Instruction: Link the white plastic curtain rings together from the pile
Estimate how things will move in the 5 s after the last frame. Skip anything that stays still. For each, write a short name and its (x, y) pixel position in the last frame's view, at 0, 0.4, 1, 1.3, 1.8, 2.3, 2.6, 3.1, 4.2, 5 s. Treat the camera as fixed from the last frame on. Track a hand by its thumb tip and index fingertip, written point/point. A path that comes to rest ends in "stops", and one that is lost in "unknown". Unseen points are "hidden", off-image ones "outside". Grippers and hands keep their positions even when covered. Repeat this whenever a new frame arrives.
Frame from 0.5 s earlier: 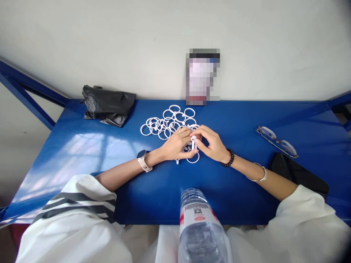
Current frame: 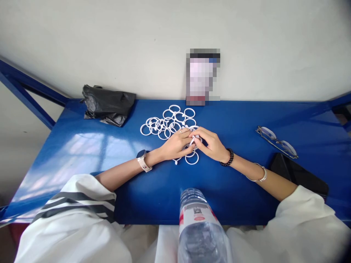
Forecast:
white plastic curtain ring: (192, 141) (193, 138) (194, 137) (195, 139) (196, 139) (195, 139) (195, 139) (196, 139) (194, 139) (205, 137)
left hand: (196, 144)/(194, 146) (195, 139)/(194, 142) (196, 141)/(195, 141) (198, 145)/(193, 138) (198, 146)/(193, 136) (198, 146)/(196, 136) (198, 147)/(195, 137) (198, 146)/(196, 136) (194, 143)/(197, 139) (193, 142)/(199, 139)
right hand: (194, 138)/(190, 138) (195, 135)/(192, 135) (198, 133)/(191, 132) (199, 135)/(193, 135) (199, 136)/(194, 137) (198, 135)/(194, 133) (198, 134)/(195, 136) (199, 134)/(196, 136) (201, 132)/(195, 136) (204, 130)/(198, 134)

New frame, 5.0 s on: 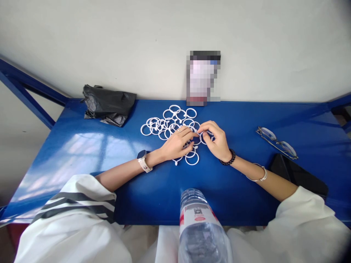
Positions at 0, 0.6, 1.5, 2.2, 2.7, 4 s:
left hand: (193, 142)/(199, 139) (194, 142)/(197, 142) (194, 143)/(195, 143) (194, 142)/(193, 146) stops
right hand: (204, 131)/(199, 135) (198, 134)/(193, 134) (197, 135)/(192, 137) stops

